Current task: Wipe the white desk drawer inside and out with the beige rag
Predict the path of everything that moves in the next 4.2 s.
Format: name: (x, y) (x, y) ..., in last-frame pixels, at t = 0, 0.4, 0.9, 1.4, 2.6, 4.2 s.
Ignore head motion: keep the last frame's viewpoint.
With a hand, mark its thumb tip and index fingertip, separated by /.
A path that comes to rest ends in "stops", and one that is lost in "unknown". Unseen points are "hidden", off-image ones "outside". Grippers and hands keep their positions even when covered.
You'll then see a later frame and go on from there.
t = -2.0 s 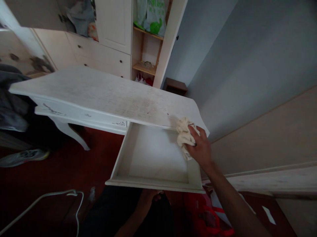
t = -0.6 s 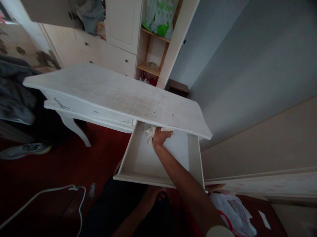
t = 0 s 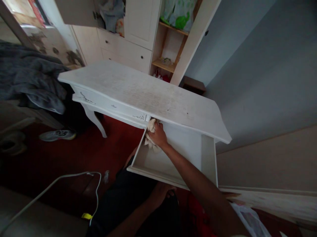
beige rag: (151, 133) (142, 163) (161, 170) (193, 179) (191, 159) (131, 157)
left hand: (171, 186)/(175, 188) (171, 186)/(175, 189) (171, 186)/(173, 189) (172, 186)/(173, 188) (172, 184)/(174, 187) (174, 179)/(174, 189)
right hand: (149, 132)/(152, 123) (141, 164)/(141, 151) (165, 176)/(157, 172) (198, 182)/(187, 174) (195, 151)/(196, 149) (135, 163)/(131, 143)

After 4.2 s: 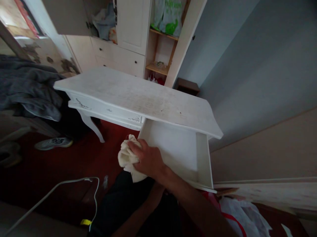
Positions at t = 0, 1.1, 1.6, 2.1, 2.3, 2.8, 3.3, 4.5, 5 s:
beige rag: (128, 156) (182, 108) (188, 108) (188, 108) (188, 108) (188, 108) (188, 108) (176, 109) (180, 135)
white desk drawer: (173, 158) (170, 155) (170, 152) (173, 148) (173, 143) (174, 133) (174, 131) (173, 128) (173, 128)
left hand: (171, 176)/(172, 186) (170, 181)/(172, 184) (168, 178)/(173, 184) (173, 169)/(177, 177) (173, 158)/(176, 165) (174, 133)/(177, 140) (172, 127)/(177, 131) (149, 97)/(148, 101) (148, 97)/(147, 101)
right hand: (131, 162)/(127, 143) (184, 117)/(185, 103) unknown

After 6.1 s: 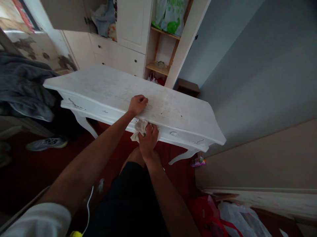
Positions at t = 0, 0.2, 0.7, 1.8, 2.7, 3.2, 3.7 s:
beige rag: (140, 129) (141, 131) (162, 142) (153, 136) (175, 145) (211, 147) (204, 108)
right hand: (142, 132)/(146, 123) (139, 135)/(141, 125) (164, 148)/(163, 138) (156, 136)/(160, 127) (180, 149)/(179, 141) (216, 146)/(220, 140) (207, 111)/(214, 101)

